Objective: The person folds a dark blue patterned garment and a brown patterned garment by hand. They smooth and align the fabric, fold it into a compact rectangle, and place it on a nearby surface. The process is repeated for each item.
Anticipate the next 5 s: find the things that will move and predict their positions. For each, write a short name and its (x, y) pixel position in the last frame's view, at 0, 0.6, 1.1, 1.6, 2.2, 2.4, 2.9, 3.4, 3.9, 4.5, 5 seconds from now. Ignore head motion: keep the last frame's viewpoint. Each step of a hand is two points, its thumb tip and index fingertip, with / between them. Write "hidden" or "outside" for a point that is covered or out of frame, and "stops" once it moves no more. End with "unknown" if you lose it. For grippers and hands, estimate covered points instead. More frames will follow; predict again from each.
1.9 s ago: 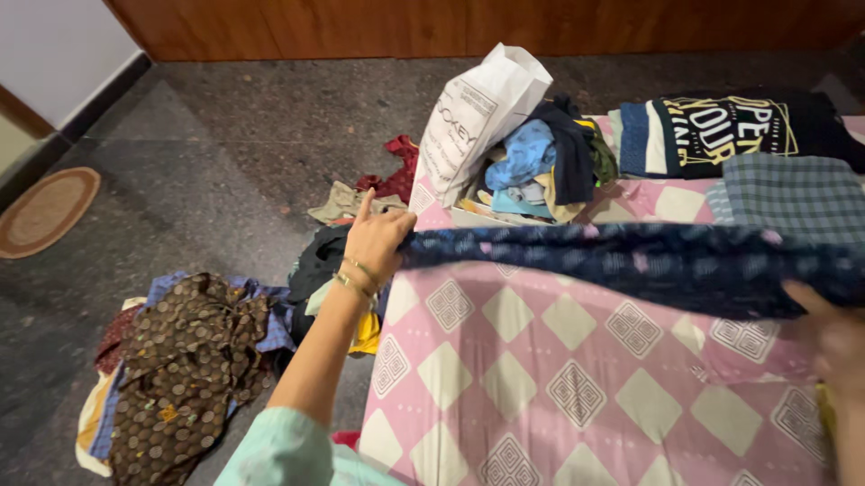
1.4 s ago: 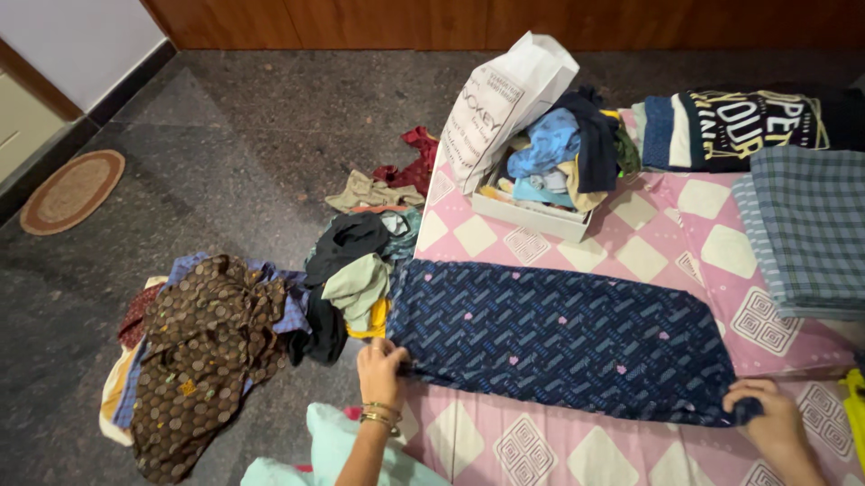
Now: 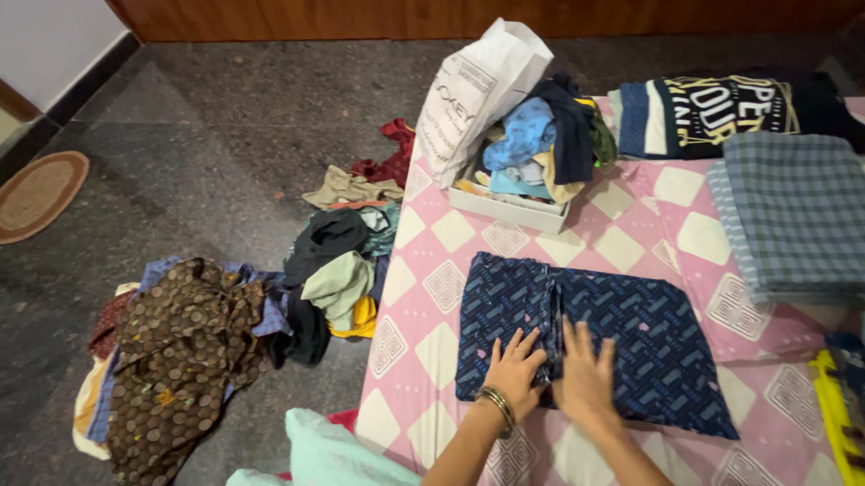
dark blue patterned garment: (588, 331) (600, 352) (588, 352) (534, 337) (529, 341) (530, 341) (592, 341) (597, 347) (588, 344) (527, 328) (540, 339)
left hand: (545, 387)/(544, 360) (535, 389)/(530, 341) (550, 369)/(536, 323) (460, 324)/(469, 330) (465, 366)/(463, 352) (492, 364)/(483, 341) (528, 363)/(519, 336) (540, 379)/(532, 338) (587, 395)/(577, 353) (482, 343)/(465, 345) (501, 375)/(476, 360)
right hand: (552, 375)/(555, 335) (690, 330)/(679, 332) (694, 378)/(696, 370) (487, 354)/(492, 318) (472, 370)/(482, 329) (564, 341)/(554, 321) (556, 344)/(566, 339) (553, 339)/(574, 326) (675, 354)/(673, 340) (499, 348)/(509, 330) (481, 346)/(472, 317)

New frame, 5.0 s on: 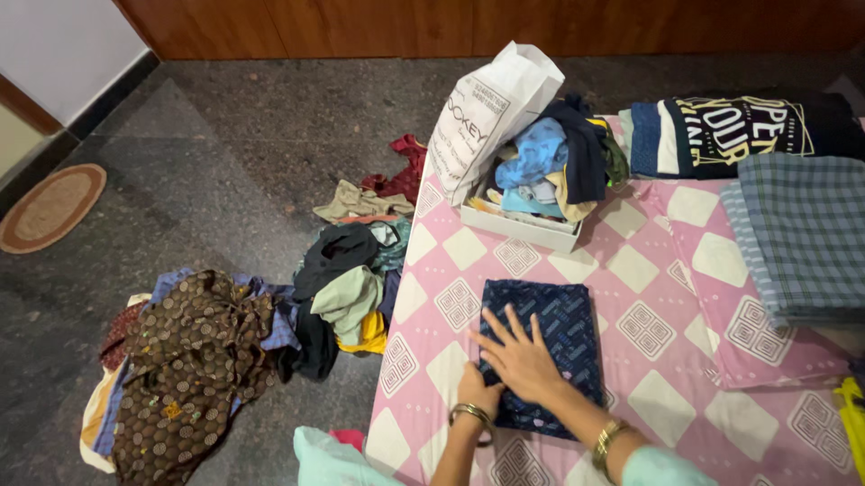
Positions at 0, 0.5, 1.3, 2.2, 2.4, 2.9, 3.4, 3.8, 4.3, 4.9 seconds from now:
dark blue patterned garment: (543, 351) (553, 345) (802, 215) (814, 209) (821, 211) (823, 225) (854, 268) hidden hidden hidden
brown patterned garment: (189, 367) (189, 367) (189, 367) (189, 367) (189, 367) (189, 367) (189, 367) (189, 367) (189, 367) (341, 271)
left hand: (504, 387)/(479, 371) (540, 357)/(535, 337) (725, 201)/(694, 161) (625, 316)/(650, 282) (632, 313)/(658, 279) (632, 307)/(663, 281) (444, 290)/(445, 262) (419, 306)/(412, 294) (339, 409)/(325, 395) (337, 444)/(317, 421)
right hand: (484, 358)/(475, 328) (599, 412)/(546, 407) (830, 261)/(831, 243) (732, 192)/(751, 163) (718, 188)/(732, 163) (764, 243)/(799, 217) (715, 281)/(733, 261) (537, 315)/(529, 294) (494, 305)/(495, 301) (405, 267)/(398, 240)

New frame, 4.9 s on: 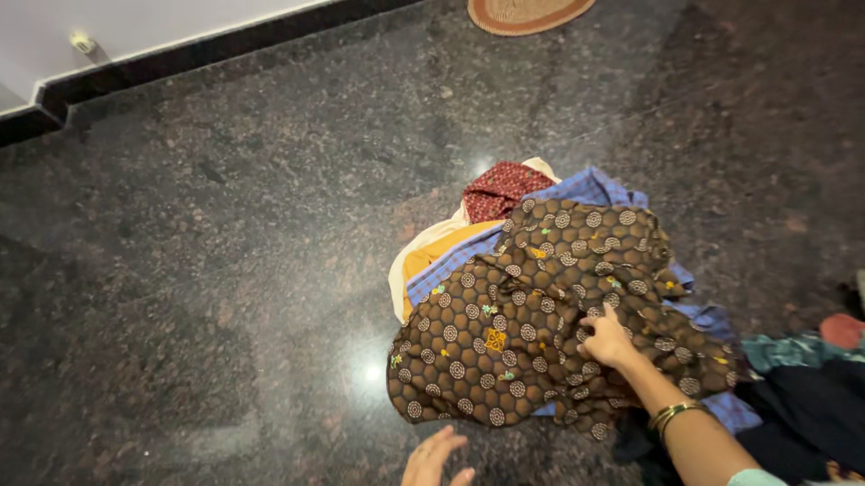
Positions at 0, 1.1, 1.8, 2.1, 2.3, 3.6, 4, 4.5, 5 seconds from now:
brown patterned garment: (547, 317) (349, 372) (245, 438) (261, 414) (262, 415) (215, 451) (246, 424) (217, 456) (234, 431)
left hand: (466, 471)/(457, 438) (281, 320)/(287, 318) (309, 368)/(308, 347) (274, 343)/(284, 343) (317, 357)/(316, 338) (292, 372)/(277, 364) (106, 420)/(98, 396) (230, 344)/(240, 314) (129, 421)/(133, 414)
right hand: (584, 349)/(585, 321) (531, 356)/(538, 341) (323, 336)/(295, 338) (345, 294)/(334, 305) (355, 296)/(338, 299) (331, 295)/(317, 297) (430, 283)/(416, 272) (270, 345)/(260, 313) (369, 268)/(349, 249)

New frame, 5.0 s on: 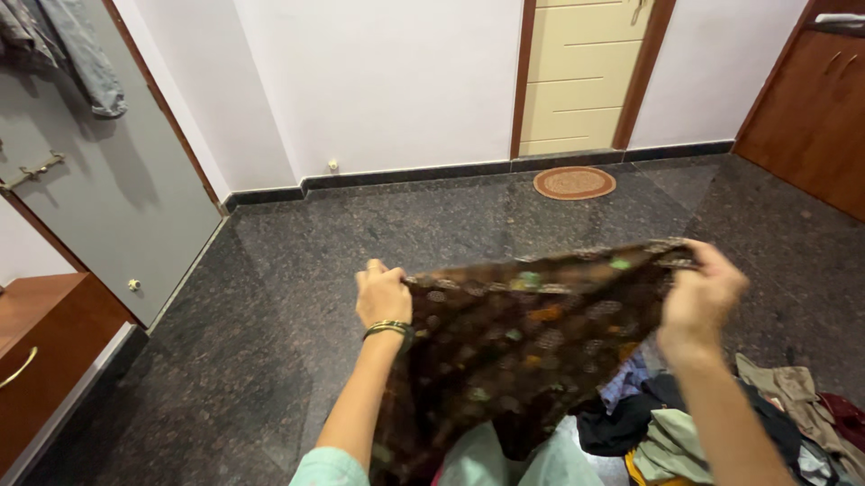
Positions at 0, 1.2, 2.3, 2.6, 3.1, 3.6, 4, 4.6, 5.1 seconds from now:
brown patterned garment: (507, 351) (484, 357) (456, 400) (448, 353) (395, 384) (439, 360) (449, 392) (436, 359) (491, 318)
left hand: (400, 282)/(404, 279) (439, 322)/(425, 298) (526, 292)/(528, 283) (465, 230)/(474, 226) (291, 217)/(294, 218) (288, 231)/(305, 240) (497, 300)/(503, 284) (371, 209)/(375, 206) (319, 252)/(326, 251)
right hand: (679, 273)/(667, 242) (643, 294)/(631, 283) (516, 310)/(509, 297) (495, 362)/(484, 354) (550, 413)/(553, 411) (628, 280)/(615, 283) (506, 288)/(503, 289) (562, 394)/(561, 376) (664, 267)/(660, 249)

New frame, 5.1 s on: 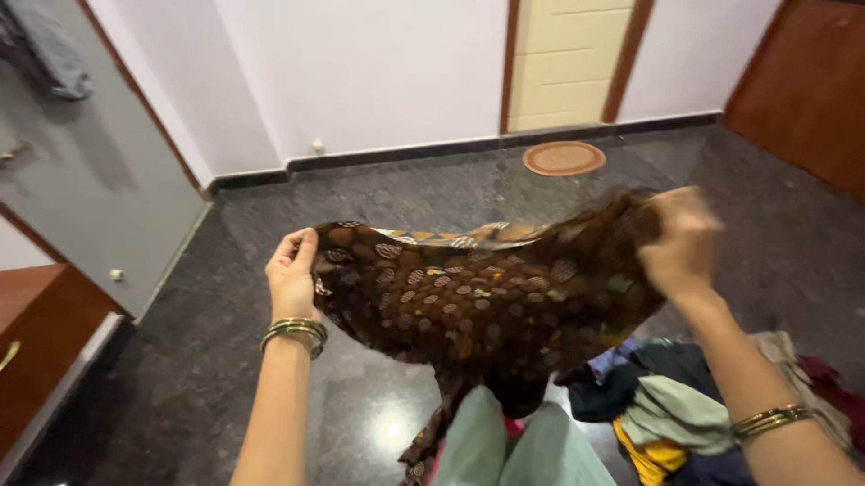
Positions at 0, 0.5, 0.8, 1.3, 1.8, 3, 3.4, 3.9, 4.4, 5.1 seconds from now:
brown patterned garment: (487, 304) (491, 358) (482, 341) (481, 342) (521, 360) (507, 327) (471, 333) (452, 353) (364, 371) (451, 342)
left hand: (312, 236)/(319, 235) (370, 249)/(373, 251) (339, 244)/(341, 245) (444, 295)/(437, 273) (534, 315)/(533, 314) (358, 225)/(374, 239) (312, 235)/(328, 244) (310, 244)/(321, 260) (508, 281)/(503, 282) (437, 210)/(439, 215)
right hand: (664, 253)/(660, 234) (652, 305)/(648, 297) (648, 285)/(644, 282) (560, 293)/(554, 314) (545, 308)/(549, 307) (726, 243)/(714, 234) (654, 280)/(649, 266) (628, 303)/(618, 302) (500, 331)/(494, 306) (549, 302)/(550, 305)

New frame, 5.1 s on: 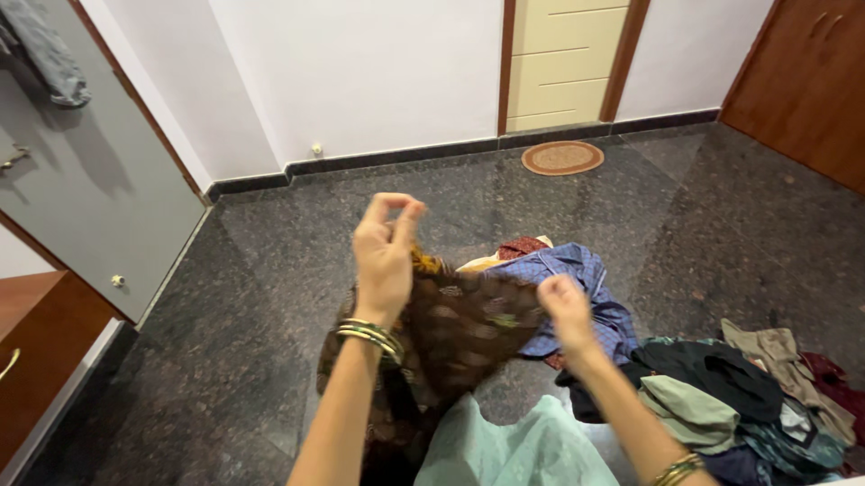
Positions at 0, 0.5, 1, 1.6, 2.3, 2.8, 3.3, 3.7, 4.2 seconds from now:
brown patterned garment: (439, 337) (429, 349) (413, 358) (434, 379) (446, 335) (400, 377) (436, 322) (438, 327) (427, 314)
left hand: (419, 205)/(421, 210) (280, 205)/(280, 214) (411, 255)/(400, 250) (460, 241)/(468, 247) (305, 227)/(325, 229) (524, 304)/(529, 292) (423, 232)/(422, 251) (413, 248)/(410, 265) (637, 255)/(605, 223)
right hand: (536, 293)/(537, 295) (640, 341)/(649, 327) (544, 306)/(546, 292) (524, 341)/(509, 330) (604, 297)/(599, 305) (526, 290)/(519, 293) (597, 296)/(593, 292) (606, 269)/(602, 261) (633, 169)/(630, 160)

